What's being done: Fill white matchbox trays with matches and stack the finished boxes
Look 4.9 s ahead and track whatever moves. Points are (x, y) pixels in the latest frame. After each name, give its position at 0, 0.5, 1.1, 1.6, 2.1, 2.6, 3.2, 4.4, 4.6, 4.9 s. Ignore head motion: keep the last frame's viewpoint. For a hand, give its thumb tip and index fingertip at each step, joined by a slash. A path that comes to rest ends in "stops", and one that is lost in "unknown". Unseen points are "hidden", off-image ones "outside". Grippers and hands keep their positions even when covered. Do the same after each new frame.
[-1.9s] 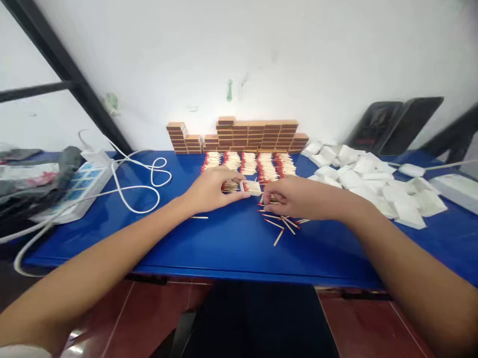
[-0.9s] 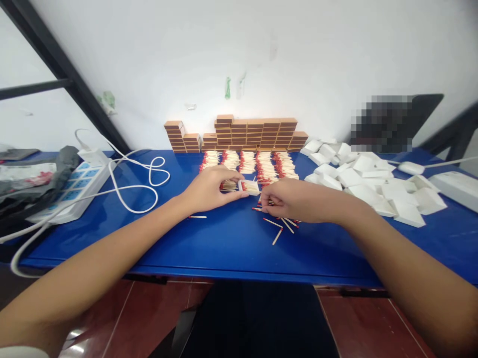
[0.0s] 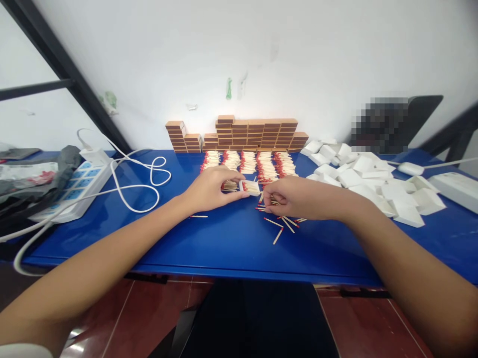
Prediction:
white matchbox tray with matches: (250, 187) (251, 187) (250, 187) (250, 187) (256, 194) (255, 190) (257, 193) (255, 191) stops
red-tipped wooden match: (278, 237) (278, 237) (278, 237) (278, 237) (278, 237) (278, 237) (278, 237) (278, 237) (278, 237) (270, 227)
right hand: (271, 212)/(274, 212) (271, 210)/(274, 214) (277, 218)/(276, 218) (276, 207)/(276, 205) (260, 189)/(263, 190) (261, 187)/(265, 191) (257, 188)/(263, 192) (262, 193)/(270, 195) (274, 225)/(277, 217) (274, 228)/(279, 228)

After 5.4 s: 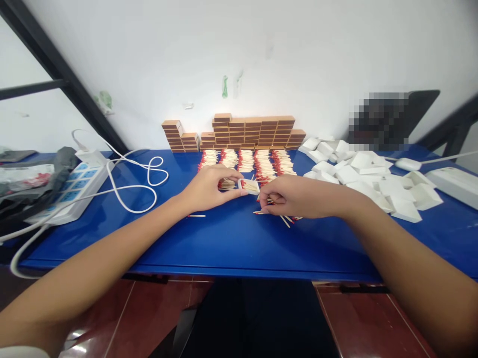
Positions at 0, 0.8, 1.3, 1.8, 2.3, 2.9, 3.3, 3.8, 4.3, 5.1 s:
right hand: (262, 212)/(273, 214) (266, 205)/(269, 205) (265, 206)/(263, 208) (266, 204)/(267, 204) (277, 201)/(262, 203) (284, 211)/(290, 215) (282, 220)/(288, 225) (274, 224)/(278, 230) (266, 212)/(270, 217) (273, 225)/(274, 230)

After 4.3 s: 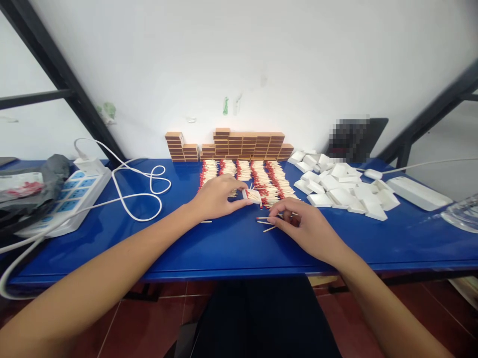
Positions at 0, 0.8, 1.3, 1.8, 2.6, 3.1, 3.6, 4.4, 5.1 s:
white matchbox tray with matches: (252, 196) (252, 197) (253, 197) (252, 198) (252, 198) (251, 197) (250, 196) (251, 184) (250, 184)
red-tipped wooden match: (264, 223) (264, 223) (264, 223) (264, 223) (262, 226) (261, 227) (257, 183) hidden hidden
left hand: (253, 203)/(247, 191) (252, 203)/(248, 193) (252, 203)/(247, 193) (253, 204)/(248, 194) (252, 204)/(248, 194) (252, 203)/(248, 194) (251, 203)/(246, 192) (250, 191)/(244, 179) (249, 191)/(244, 179)
right hand: (268, 215)/(271, 220) (275, 227)/(276, 232) (284, 232)/(297, 245) (283, 240)/(273, 239) (263, 224)/(270, 229) (263, 227)/(260, 228) (253, 180)/(262, 188) (252, 178)/(257, 183) (259, 170)/(266, 176)

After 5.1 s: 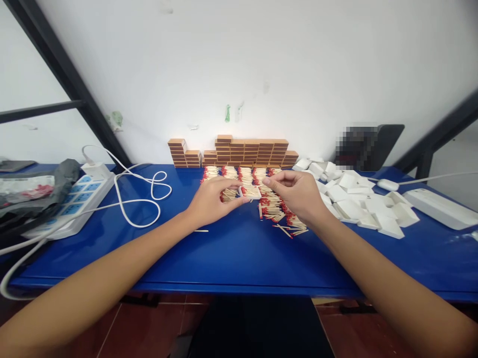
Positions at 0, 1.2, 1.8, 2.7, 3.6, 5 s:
white matchbox tray with matches: (250, 193) (253, 196) (247, 189) (248, 192) (250, 199) (257, 206)
left hand: (248, 200)/(244, 187) (250, 204)/(248, 192) (245, 196)/(240, 184) (246, 198)/(242, 187) (248, 206)/(244, 193) (255, 213)/(252, 201)
right hand: (258, 180)/(267, 185) (252, 193)/(258, 198) (271, 210)/(276, 209) (277, 215)/(278, 218) (269, 205)/(275, 206) (254, 201)/(260, 205)

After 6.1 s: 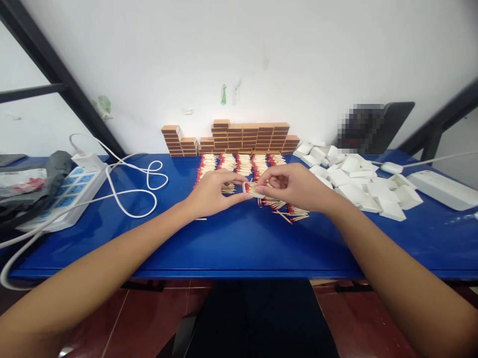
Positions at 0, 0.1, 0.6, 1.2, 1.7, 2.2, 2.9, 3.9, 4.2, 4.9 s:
white matchbox tray with matches: (254, 190) (254, 190) (254, 190) (254, 191) (254, 191) (255, 193) (250, 184) (246, 176) stops
left hand: (253, 198)/(249, 186) (253, 197)/(249, 186) (254, 198)/(248, 186) (253, 198)/(248, 186) (252, 199)/(250, 188) (255, 199)/(251, 187) (248, 190)/(244, 179) (244, 182)/(239, 171) stops
right hand: (254, 189)/(261, 193) (256, 184)/(263, 188) (254, 189)/(264, 195) (254, 190)/(260, 194) (255, 191)/(256, 194) (252, 192)/(257, 191) (269, 192)/(273, 193) (272, 197)/(275, 198) (274, 196)/(274, 198) (263, 197)/(258, 193)

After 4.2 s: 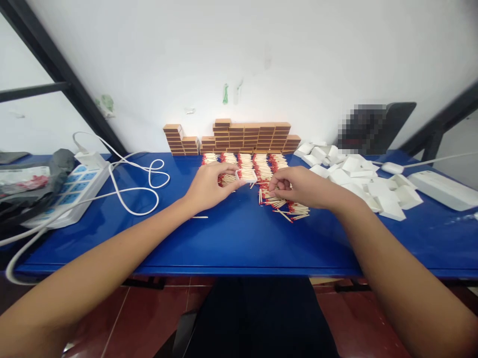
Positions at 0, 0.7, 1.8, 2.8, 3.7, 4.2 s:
white matchbox tray with matches: (247, 176) (247, 176) (246, 176) (251, 182) (253, 184) (246, 176)
left hand: (245, 182)/(240, 170) (245, 183)/(241, 172) (244, 183)/(240, 172) (251, 191)/(247, 179) (252, 193)/(246, 180) (244, 183)/(239, 173)
right hand: (274, 195)/(275, 196) (264, 196)/(259, 192) (260, 187)/(264, 190) (256, 175)/(261, 180) (255, 182)/(261, 184) (261, 189)/(264, 191)

